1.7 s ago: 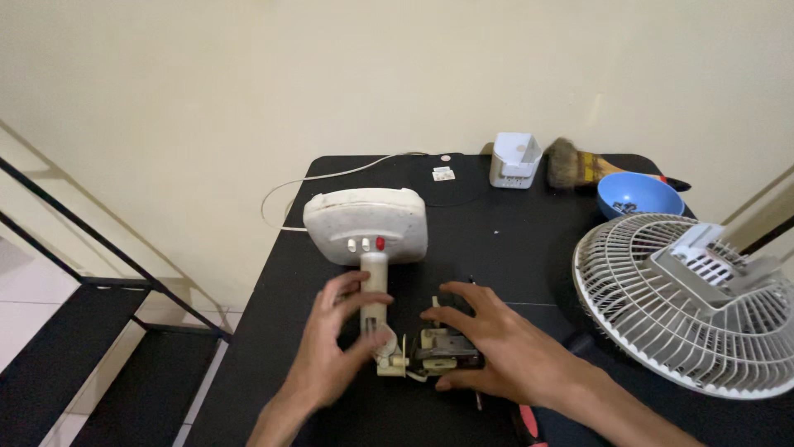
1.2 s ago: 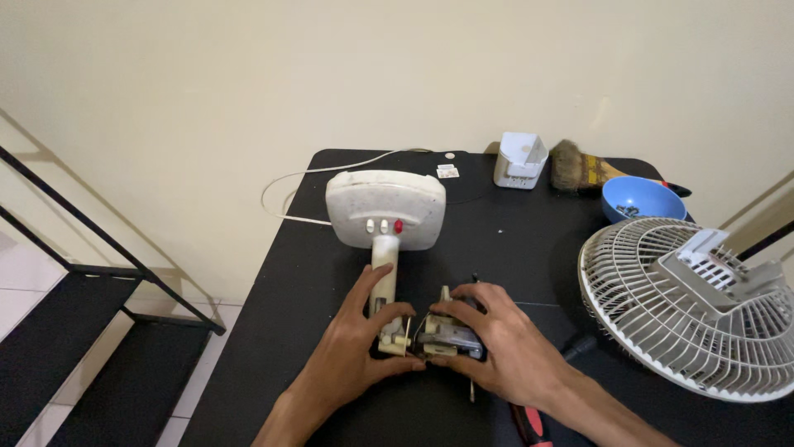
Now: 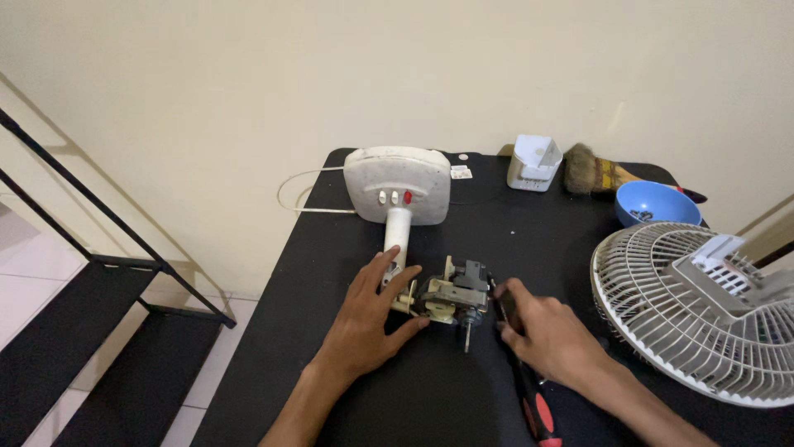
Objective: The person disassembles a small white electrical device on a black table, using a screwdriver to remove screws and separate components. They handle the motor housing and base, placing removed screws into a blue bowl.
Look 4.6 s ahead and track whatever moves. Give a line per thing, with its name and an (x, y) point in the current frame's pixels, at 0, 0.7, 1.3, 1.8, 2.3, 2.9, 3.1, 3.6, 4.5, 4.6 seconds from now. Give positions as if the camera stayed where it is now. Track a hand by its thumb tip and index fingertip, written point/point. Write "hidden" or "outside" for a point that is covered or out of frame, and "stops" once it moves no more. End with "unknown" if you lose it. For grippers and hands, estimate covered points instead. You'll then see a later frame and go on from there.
red and black screwdriver: (520, 363) (489, 333) (431, 351) (407, 385) (368, 401) (359, 412) (359, 413) (361, 418) (383, 445) outside
left hand: (427, 324)/(417, 269) (461, 346)/(444, 329) (416, 368)/(405, 332) (380, 379)/(366, 356) (356, 372)/(337, 365) (354, 365)/(339, 356) (351, 367)/(336, 358) (354, 369)/(338, 361) (376, 389)/(359, 382) (386, 384)/(368, 382)
right hand: (505, 330)/(504, 298) (514, 281)/(516, 260) (534, 271)/(508, 296) (473, 324)/(472, 270) (463, 309)/(478, 266) (460, 299)/(480, 260) stops

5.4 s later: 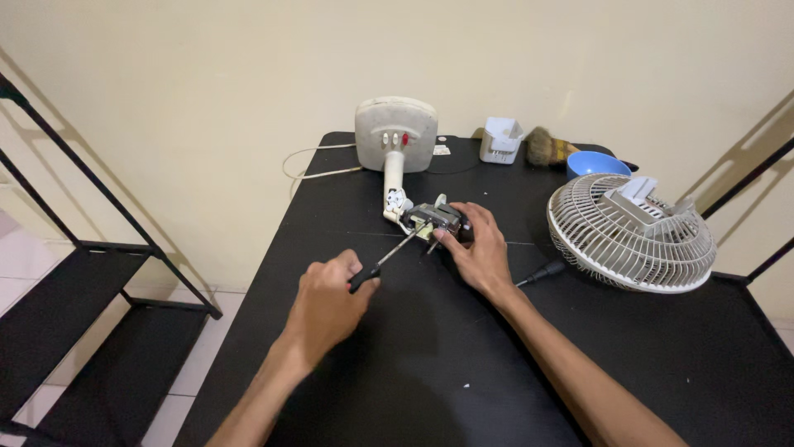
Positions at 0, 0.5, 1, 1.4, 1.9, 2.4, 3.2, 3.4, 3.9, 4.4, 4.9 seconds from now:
left hand: (374, 279)/(357, 277) (393, 292)/(369, 286) (371, 281)/(356, 285) (373, 288)/(352, 277) (360, 276)/(348, 283) (361, 285)/(349, 270) (380, 293)/(356, 269) (373, 286)/(359, 277) (372, 276)/(361, 282) (378, 283)/(357, 277) (371, 284)/(355, 280)
right hand: (437, 232)/(453, 205) (439, 235)/(457, 204) (442, 237)/(457, 205) (443, 239)/(457, 205) (445, 239)/(460, 206) (447, 245)/(462, 207) stops

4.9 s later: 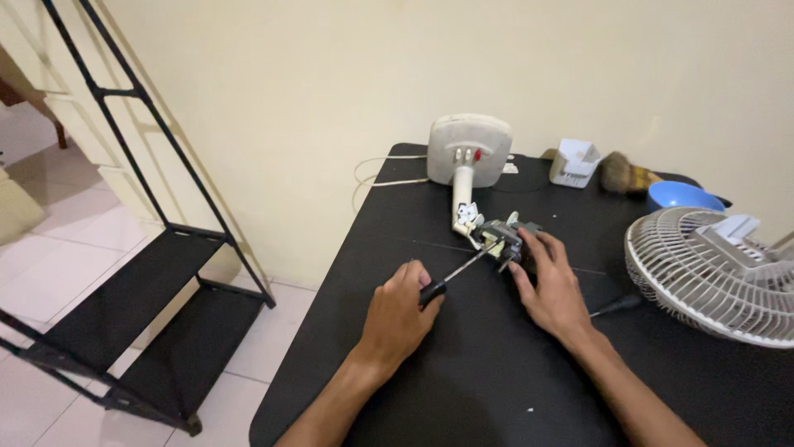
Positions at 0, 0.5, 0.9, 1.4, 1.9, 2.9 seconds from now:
white fan base with attached motor: (463, 186) (470, 187) (472, 186) (474, 190) stops
right hand: (513, 267)/(524, 227) (513, 287)/(534, 236) (514, 288)/(537, 235) (515, 290)/(537, 238) (514, 293)/(540, 238) (514, 296)/(545, 239)

